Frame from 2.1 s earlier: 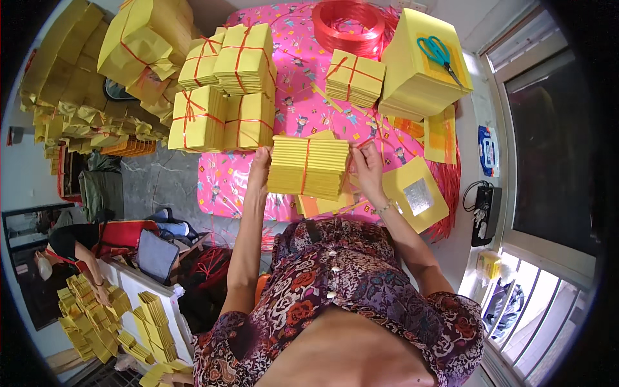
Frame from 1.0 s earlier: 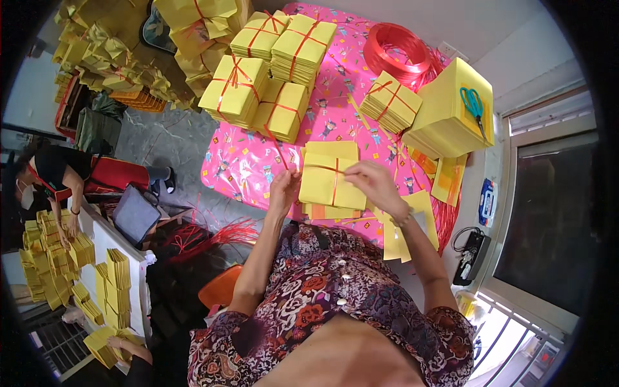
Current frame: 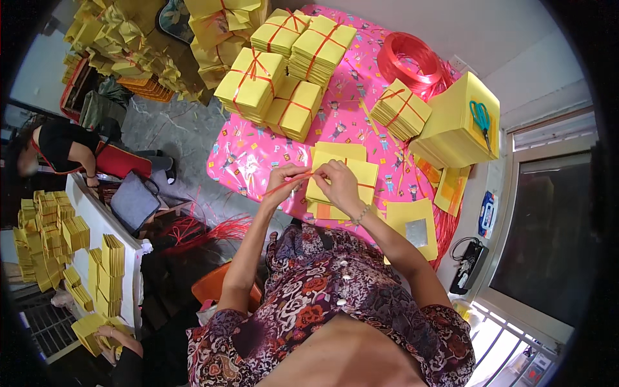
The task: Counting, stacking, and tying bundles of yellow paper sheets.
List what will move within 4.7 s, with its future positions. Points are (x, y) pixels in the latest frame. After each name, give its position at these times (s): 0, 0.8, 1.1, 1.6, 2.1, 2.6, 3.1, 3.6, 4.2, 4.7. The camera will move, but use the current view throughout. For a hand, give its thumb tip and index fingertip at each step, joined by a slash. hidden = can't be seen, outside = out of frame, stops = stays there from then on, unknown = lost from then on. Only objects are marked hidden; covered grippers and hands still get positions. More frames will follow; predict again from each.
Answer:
left hand: (307, 178)/(310, 170) (310, 174)/(311, 169) (311, 172)/(311, 169) (306, 169)/(312, 170) (311, 173)/(312, 167) (310, 173)/(309, 168) (305, 174)/(307, 170) (304, 176)/(306, 174) (301, 173)/(306, 171) (303, 165)/(310, 162)
right hand: (317, 178)/(322, 177) (316, 177)/(319, 174) (315, 178)/(320, 175) (315, 178)/(317, 175) (330, 167)/(325, 161) (321, 171)/(325, 167) (329, 174)/(334, 172) (329, 178)/(340, 179) stops

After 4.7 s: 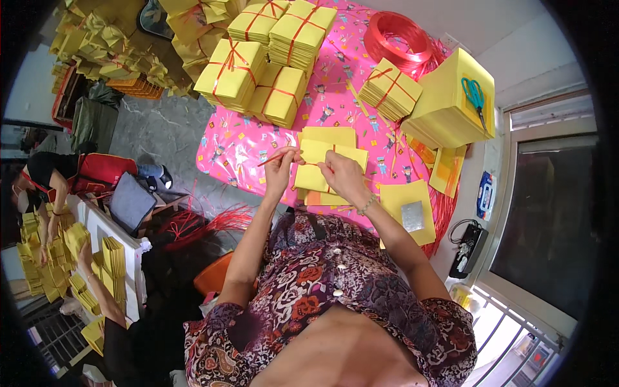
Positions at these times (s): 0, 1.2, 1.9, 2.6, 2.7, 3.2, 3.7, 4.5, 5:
red tying ribbon: (306, 163) (307, 155) (312, 166) (303, 163) (302, 164) (305, 162) (304, 162) (331, 149) (327, 149)
left hand: (291, 151)/(297, 149) (307, 158)/(308, 157) (305, 164)/(306, 162) (304, 160)/(304, 154) (304, 160)/(304, 154) (297, 163)/(297, 161) (292, 167)/(292, 164) (307, 157)/(300, 152) (307, 155)/(294, 149)
right hand: (321, 165)/(331, 166) (307, 155)/(315, 149) (315, 159)/(317, 158) (316, 157)/(316, 154) (314, 157)/(313, 154) (318, 160)/(321, 158) (321, 161)/(326, 157) (375, 162)/(365, 159) (364, 157)/(358, 155)

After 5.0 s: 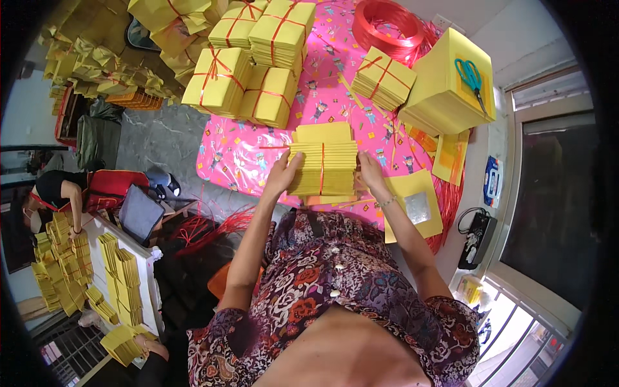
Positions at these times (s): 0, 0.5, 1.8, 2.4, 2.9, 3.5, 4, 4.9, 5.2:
left hand: (300, 155)/(289, 150) (297, 152)/(293, 151) (306, 161)/(293, 147) (303, 158)/(290, 146) (310, 163)/(297, 148) (301, 152)/(292, 144) (355, 195)/(342, 150) (347, 201)/(342, 151) unknown
right hand: (360, 150)/(355, 149) (358, 153)/(349, 151) (357, 160)/(348, 159) (355, 162)/(347, 159) (354, 160)/(348, 159) (349, 142)/(341, 141) (347, 143)/(341, 143) (350, 149)/(343, 145) (352, 148)/(346, 145)

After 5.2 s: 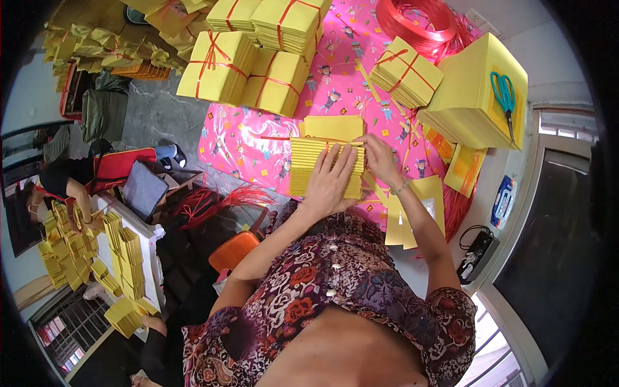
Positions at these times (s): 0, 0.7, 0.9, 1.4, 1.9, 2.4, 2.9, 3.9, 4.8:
bundle of folded yellow paper: (326, 168) (326, 168) (327, 168) (327, 167) (327, 166) (328, 163) (327, 163) (334, 156) (333, 156)
red tying ribbon: (327, 143) (328, 142) (329, 142) (328, 143) (329, 141) (329, 140) (331, 140) (334, 155) (334, 152)
right hand: (365, 146)/(359, 142) (367, 146)/(360, 139) (367, 145)/(361, 139) (367, 164)/(364, 153) (365, 172)/(363, 162) (369, 153)/(360, 148) (362, 148)/(362, 143) (366, 162)/(373, 142) (361, 160)/(371, 141)

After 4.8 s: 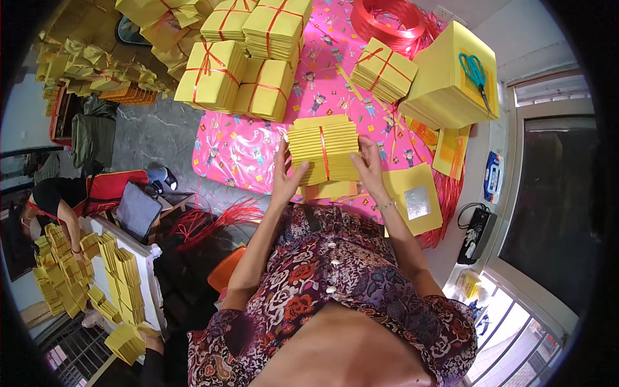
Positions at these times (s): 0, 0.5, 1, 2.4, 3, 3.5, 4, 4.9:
left hand: (305, 163)/(284, 140) (295, 138)/(288, 133) (298, 138)/(288, 131) (312, 152)/(293, 136) (301, 149)/(286, 139) (296, 145)/(286, 138) (294, 144)/(284, 137) (289, 149)/(288, 143)
right hand: (351, 154)/(358, 136) (356, 131)/(353, 125) (351, 129)/(350, 120) (353, 139)/(353, 126) (362, 139)/(350, 138) (358, 136)/(345, 137) (359, 135)/(342, 137) (366, 153)/(359, 145)

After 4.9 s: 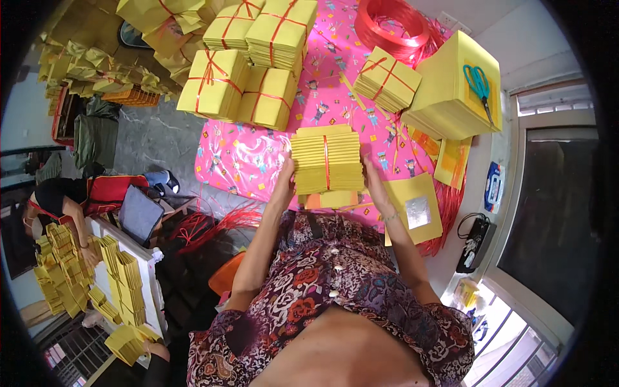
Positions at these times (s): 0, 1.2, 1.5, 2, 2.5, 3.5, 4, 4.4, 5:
bundle of folded yellow paper: (327, 163) (261, 90) (258, 92) (258, 84) stops
red tying ribbon: (327, 160) (256, 88) (253, 90) (254, 79) stops
yellow paper sheets with silver foil and orange stripes: (332, 200) (332, 200) (332, 200) (332, 200) (330, 169) stops
left hand: (292, 158)/(292, 150) (230, 125)/(261, 124) (251, 119)/(256, 119) (259, 110)/(255, 109) (284, 172)/(288, 170) (316, 159)/(301, 149) (316, 158)/(298, 153) (314, 158)/(299, 152) (321, 164)/(310, 149)
right hand: (368, 163)/(361, 154) (284, 83)/(303, 58) (278, 96)/(296, 83) (283, 92)/(291, 79) (355, 178)/(361, 171) (353, 186)/(355, 187) (348, 168)/(356, 158) stops

